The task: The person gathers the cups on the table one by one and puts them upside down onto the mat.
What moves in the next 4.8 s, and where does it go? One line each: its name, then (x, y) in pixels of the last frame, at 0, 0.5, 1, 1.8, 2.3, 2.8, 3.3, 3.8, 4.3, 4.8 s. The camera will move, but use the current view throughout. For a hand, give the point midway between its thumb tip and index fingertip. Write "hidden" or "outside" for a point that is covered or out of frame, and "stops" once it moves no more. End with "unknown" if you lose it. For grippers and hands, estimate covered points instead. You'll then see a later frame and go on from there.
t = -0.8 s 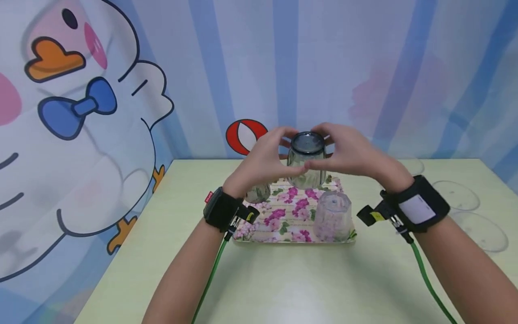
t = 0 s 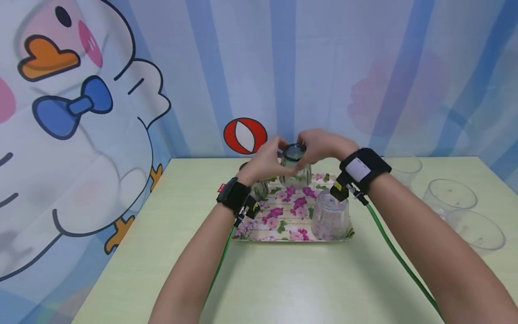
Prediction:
smoky green glass cup: (295, 166) (293, 174) (292, 178) stops
left hand: (291, 160) (288, 165) (288, 169) (289, 171) (288, 172) (287, 168) (286, 161) (290, 159) (297, 162) (320, 167)
right hand: (294, 161) (289, 165) (288, 169) (290, 169) (289, 170) (288, 168) (291, 158) (293, 156) (307, 159) (332, 158)

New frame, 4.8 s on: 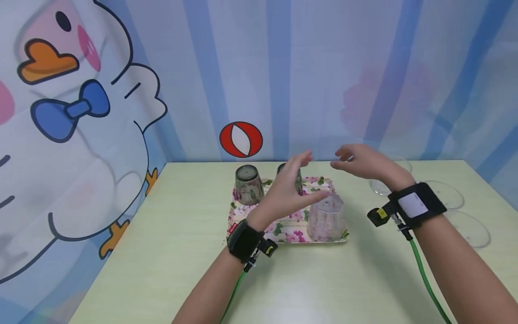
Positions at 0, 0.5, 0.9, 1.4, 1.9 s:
left hand: (315, 170) (340, 174) (360, 181) (374, 177) (372, 179)
right hand: (326, 161) (350, 159) (367, 156) (377, 153) (384, 152)

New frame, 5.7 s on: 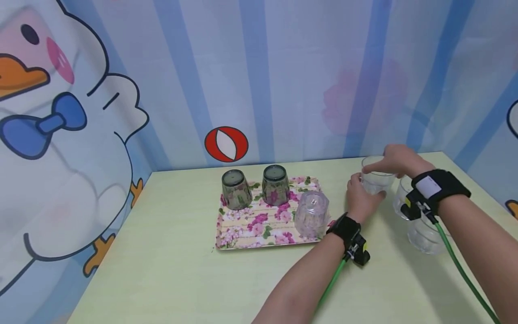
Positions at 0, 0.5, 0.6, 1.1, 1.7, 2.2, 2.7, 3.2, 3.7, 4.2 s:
clear faceted cup: (376, 176) (378, 178) (379, 177) (382, 178) (384, 178) (379, 171) (367, 166) (347, 171) (328, 171) (329, 169)
left hand: (363, 181) (366, 180) (367, 181) (370, 183) (373, 181) (363, 173) (356, 173) (336, 178) (319, 178) (319, 177)
right hand: (363, 171) (366, 169) (367, 171) (366, 166) (368, 164) (367, 150) (358, 154) (335, 162) (317, 160) (319, 160)

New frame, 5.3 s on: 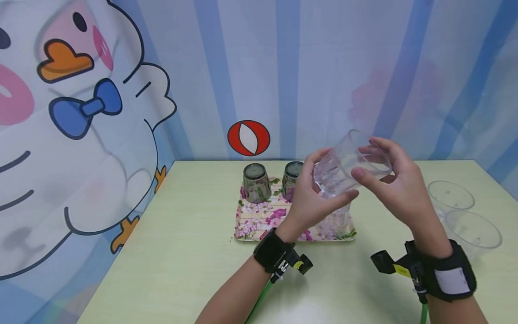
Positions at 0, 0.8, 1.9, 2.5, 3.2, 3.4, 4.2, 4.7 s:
clear faceted cup: (350, 165) (348, 164) (344, 161) (344, 161) (341, 162) (340, 162) (337, 162) (334, 163)
left hand: (335, 169) (331, 167) (325, 162) (323, 161) (318, 158) (317, 158) (315, 156) (312, 155)
right hand: (353, 155) (354, 155) (351, 155) (348, 157) (347, 158) (346, 158) stops

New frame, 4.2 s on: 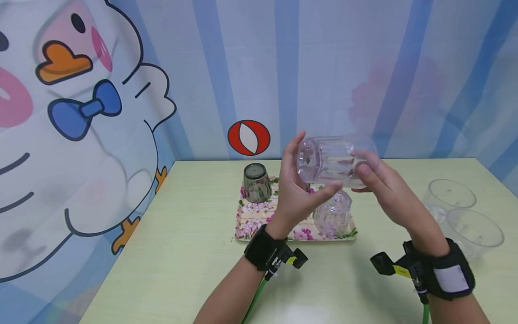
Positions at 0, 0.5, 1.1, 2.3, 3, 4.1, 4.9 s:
clear faceted cup: (337, 161) (334, 162) (331, 161) (330, 162) (331, 166) (328, 172) (326, 176)
right hand: (344, 158) (343, 159) (343, 160) (338, 163) (335, 165) (331, 168) (327, 172)

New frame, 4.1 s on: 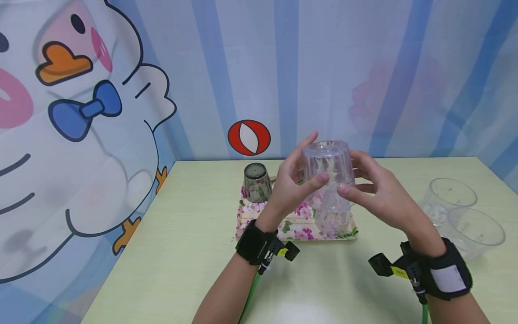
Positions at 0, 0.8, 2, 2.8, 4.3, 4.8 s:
clear faceted cup: (329, 172) (326, 176) (324, 179) (325, 182) (333, 152) (334, 163)
left hand: (314, 152) (320, 156) (321, 167) (320, 171) (329, 146) (327, 155)
right hand: (332, 168) (328, 172) (325, 176) (327, 174) (332, 148) (329, 159)

